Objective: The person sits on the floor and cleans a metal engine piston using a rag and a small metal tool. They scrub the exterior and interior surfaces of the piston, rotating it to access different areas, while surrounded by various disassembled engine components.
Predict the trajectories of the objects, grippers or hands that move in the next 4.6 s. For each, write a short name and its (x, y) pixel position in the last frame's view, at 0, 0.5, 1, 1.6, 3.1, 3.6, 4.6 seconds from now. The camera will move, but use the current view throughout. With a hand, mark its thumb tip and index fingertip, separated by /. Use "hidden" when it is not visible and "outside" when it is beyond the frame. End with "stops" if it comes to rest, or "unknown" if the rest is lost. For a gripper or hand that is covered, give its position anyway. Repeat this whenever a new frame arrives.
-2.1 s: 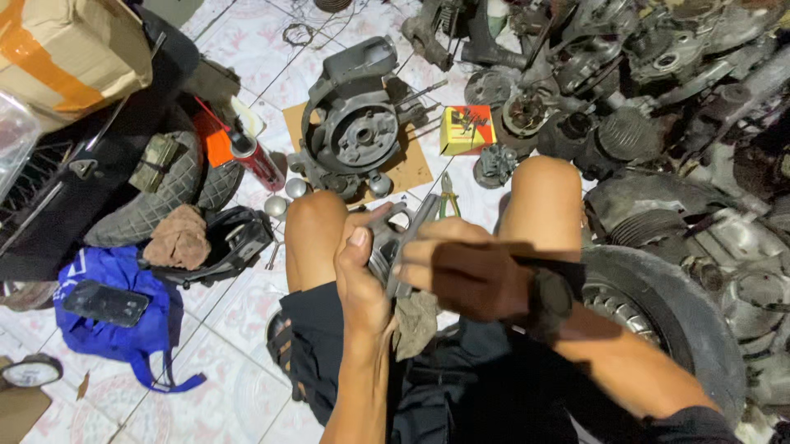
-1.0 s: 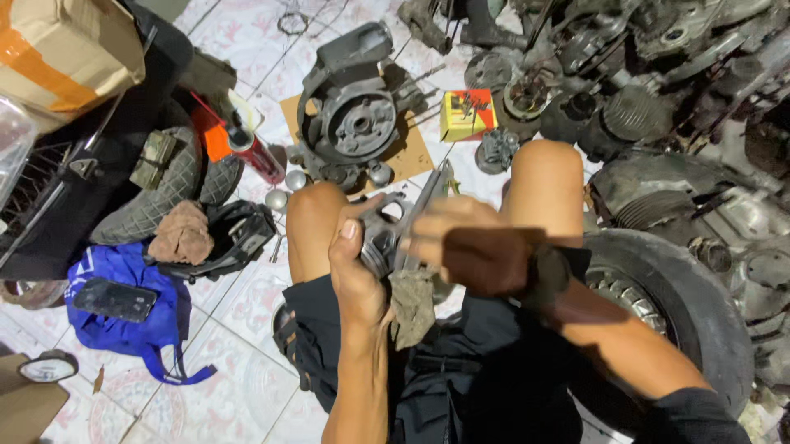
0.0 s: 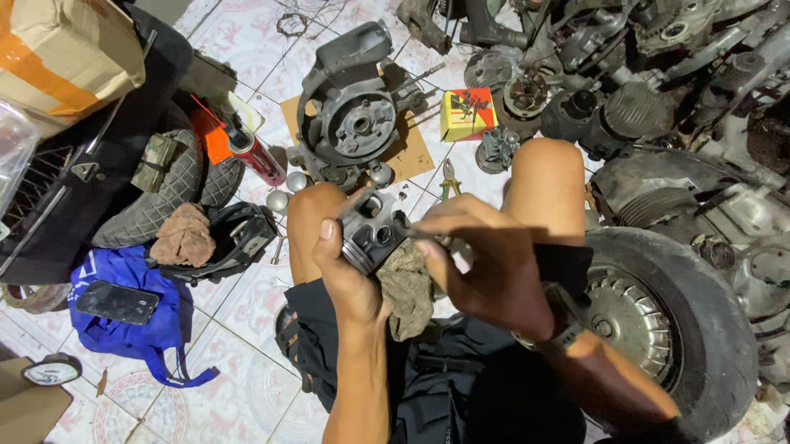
grey metal piston: (372, 232) (362, 235) (351, 241) (353, 233) (366, 221) (376, 214) (372, 221)
flat metal file: (426, 236) (395, 227) (382, 238) (385, 218) (454, 190) (412, 224) (425, 228)
dirty grey-beige rag: (406, 289) (401, 295) (392, 299) (391, 289) (408, 271) (406, 274) (396, 282)
left hand: (333, 221)/(371, 199) (327, 230)/(359, 198) (324, 240)/(356, 205) (302, 223)/(349, 197) (316, 222)/(358, 186) (354, 236)/(388, 206) (347, 228)/(375, 199)
right hand: (416, 241)/(407, 235) (398, 248)/(387, 240) (396, 265)/(377, 250) (397, 257)/(375, 242) (457, 203)/(456, 188) (434, 233)/(416, 226) (409, 271)/(401, 274)

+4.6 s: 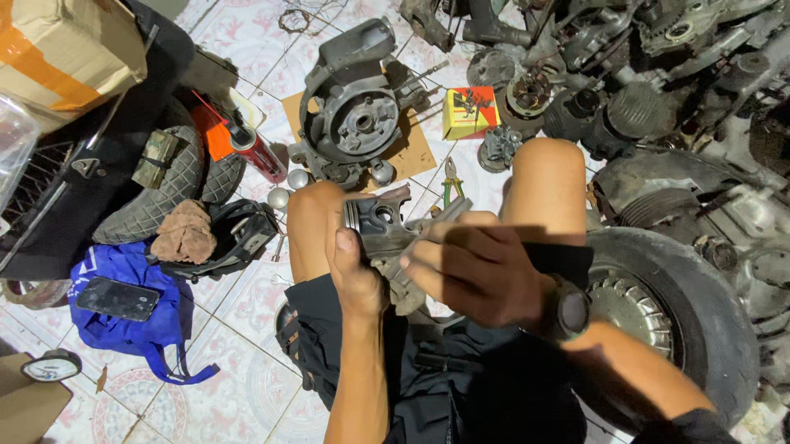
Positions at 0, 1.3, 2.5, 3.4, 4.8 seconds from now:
grey metal piston: (378, 222) (381, 248) (386, 244) (380, 256) (385, 251)
flat metal file: (432, 229) (419, 245) (407, 242) (424, 249) (421, 242)
dirty grey-beige rag: (401, 284) (401, 302) (405, 293) (413, 311) (409, 295)
left hand: (353, 229)/(380, 199) (355, 236)/(379, 210) (354, 234)/(372, 208) (350, 251)/(389, 213) (351, 246)/(380, 214)
right hand: (415, 273)/(407, 276) (415, 286)/(410, 286) (425, 291)/(398, 271) (412, 284)/(403, 281) (446, 301)/(407, 283)

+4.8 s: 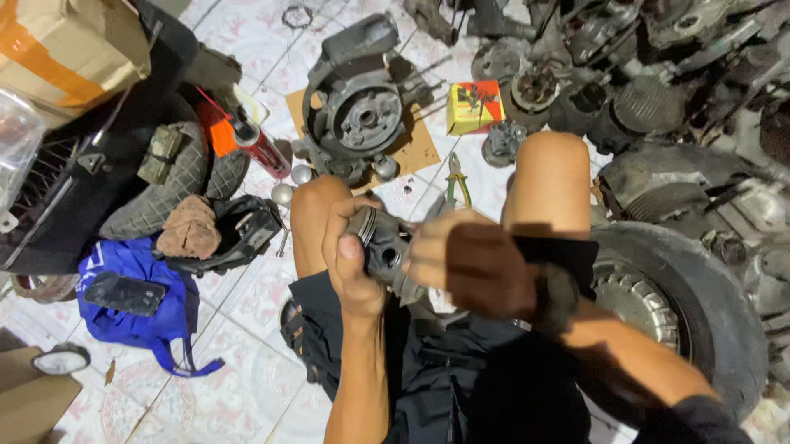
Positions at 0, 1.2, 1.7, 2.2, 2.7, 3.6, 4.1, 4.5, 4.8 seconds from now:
grey metal piston: (386, 247) (392, 253) (390, 242) (387, 237) (382, 233) (375, 228) (385, 223) (396, 222) (391, 229)
flat metal file: (422, 237) (421, 212) (436, 238) (424, 219) (418, 212) (426, 238) (441, 218) (438, 218) (427, 214)
dirty grey-beige rag: (410, 291) (418, 288) (415, 282) (418, 272) (416, 269) (410, 269) (417, 260) (420, 271) (412, 265)
left hand: (352, 241)/(381, 209) (348, 238)/(386, 214) (369, 233)/(380, 204) (385, 231)/(379, 207) (389, 225)/(374, 204) (370, 224)/(363, 202) (356, 248)/(370, 195) (381, 233)/(382, 199) (371, 237)/(373, 211)
right hand: (446, 296)/(407, 278) (437, 221)/(416, 230) (413, 241)/(407, 237) (418, 226)/(417, 230) (411, 215)/(410, 220) (416, 241)/(420, 237) (448, 232)/(452, 219) (434, 221)/(430, 217) (435, 224)/(422, 223)

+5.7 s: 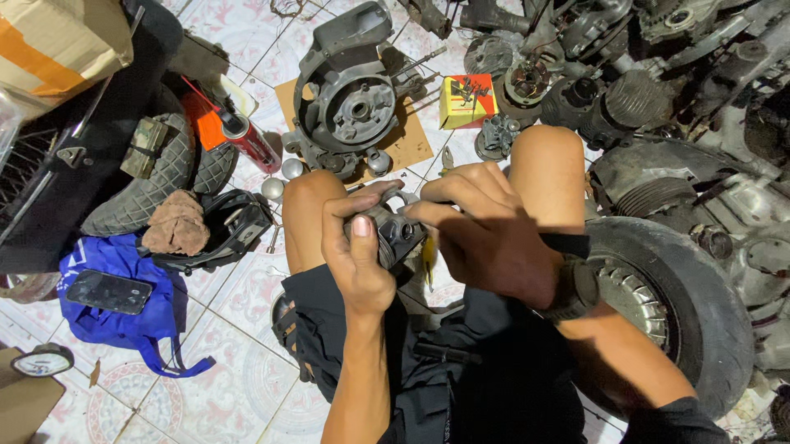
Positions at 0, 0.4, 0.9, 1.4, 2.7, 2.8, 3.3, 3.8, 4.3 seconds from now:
flat metal file: (407, 212) (412, 218) (406, 232) (416, 206) (418, 210) (413, 232) (415, 220) (414, 226) (410, 251)
dirty grey-beige rag: (410, 269) (410, 269) (412, 274) (416, 268) (419, 273) (419, 277) (422, 278) (421, 282) (419, 293)
left hand: (364, 221)/(380, 206) (364, 222)/(381, 213) (362, 222)/(382, 213) (361, 229)/(380, 218) (357, 226)/(379, 219) (358, 227)/(380, 220) (371, 241)/(383, 224) (362, 255)/(384, 229) (348, 261)/(380, 235)
right hand: (435, 219)/(412, 222) (432, 228)/(409, 235) (425, 225)/(409, 228) (442, 236)/(409, 226) (450, 249)/(410, 228) (449, 255)/(406, 243) (451, 277)/(407, 246) (424, 247)/(405, 244) (426, 230)/(416, 236)

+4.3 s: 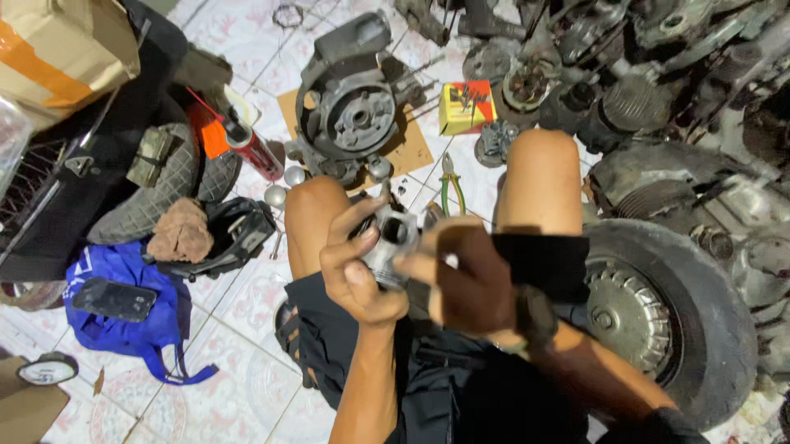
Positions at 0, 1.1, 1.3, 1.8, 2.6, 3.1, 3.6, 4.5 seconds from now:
flat metal file: (410, 250) (406, 251) (403, 256) (414, 231) (417, 220) (413, 238) (422, 221) (420, 223)
dirty grey-beige rag: (418, 292) (419, 292) (420, 292) (426, 282) (424, 273) (425, 281) (430, 272) (429, 273)
left hand: (348, 261)/(380, 235) (364, 269)/(382, 241) (364, 269)/(382, 247) (348, 267)/(380, 248) (330, 244)/(365, 239) (335, 249)/(374, 242) (340, 259)/(370, 243) (347, 256)/(372, 243)
right hand: (425, 230)/(415, 236) (433, 290)/(393, 263) (438, 285)/(392, 266) (427, 298)/(396, 286) (436, 248)/(409, 242) (437, 274)/(410, 246) (429, 262)/(406, 247) (444, 244)/(407, 243)

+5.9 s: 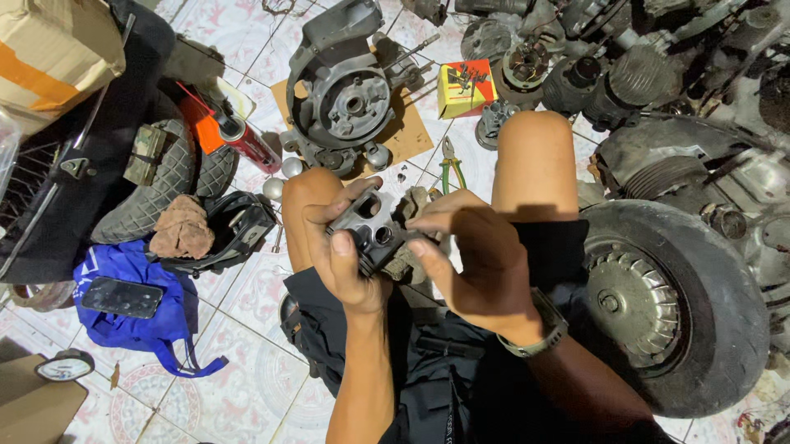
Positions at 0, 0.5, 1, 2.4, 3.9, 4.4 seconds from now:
dirty grey-beige rag: (407, 253) (409, 274) (412, 278) (405, 226) (411, 220) (412, 215)
right hand: (417, 244)/(414, 232) (404, 235)/(404, 233) (406, 240)/(394, 230) (412, 259)/(397, 248) (429, 249)/(404, 244) (418, 246)/(401, 239)

